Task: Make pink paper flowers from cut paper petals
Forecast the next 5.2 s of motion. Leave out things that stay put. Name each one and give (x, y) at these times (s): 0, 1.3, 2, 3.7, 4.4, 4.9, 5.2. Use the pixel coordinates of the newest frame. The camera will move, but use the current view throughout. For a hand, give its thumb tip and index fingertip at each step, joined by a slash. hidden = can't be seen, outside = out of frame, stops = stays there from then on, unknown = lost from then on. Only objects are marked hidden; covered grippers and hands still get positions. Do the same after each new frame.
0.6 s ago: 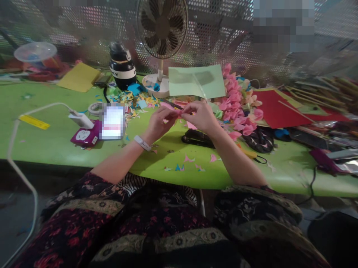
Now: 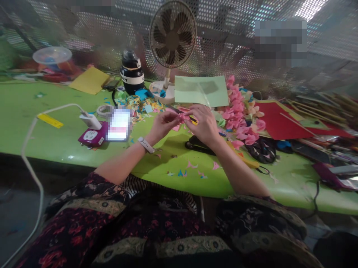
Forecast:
flat pink paper piece: hidden hidden (196, 130) (196, 130) (196, 130) (193, 122) (190, 116)
left hand: (184, 119)/(181, 120) (185, 121)/(183, 120) (178, 117)/(182, 115) (167, 111)/(168, 111) (162, 113)/(163, 109) (164, 115)/(165, 112) (165, 115)/(165, 112)
right hand: (184, 118)/(183, 118) (187, 118)/(186, 112) (187, 114)/(187, 111) (200, 113)/(199, 113) (176, 115)/(174, 114) (190, 134)/(197, 132) (195, 129)/(196, 130)

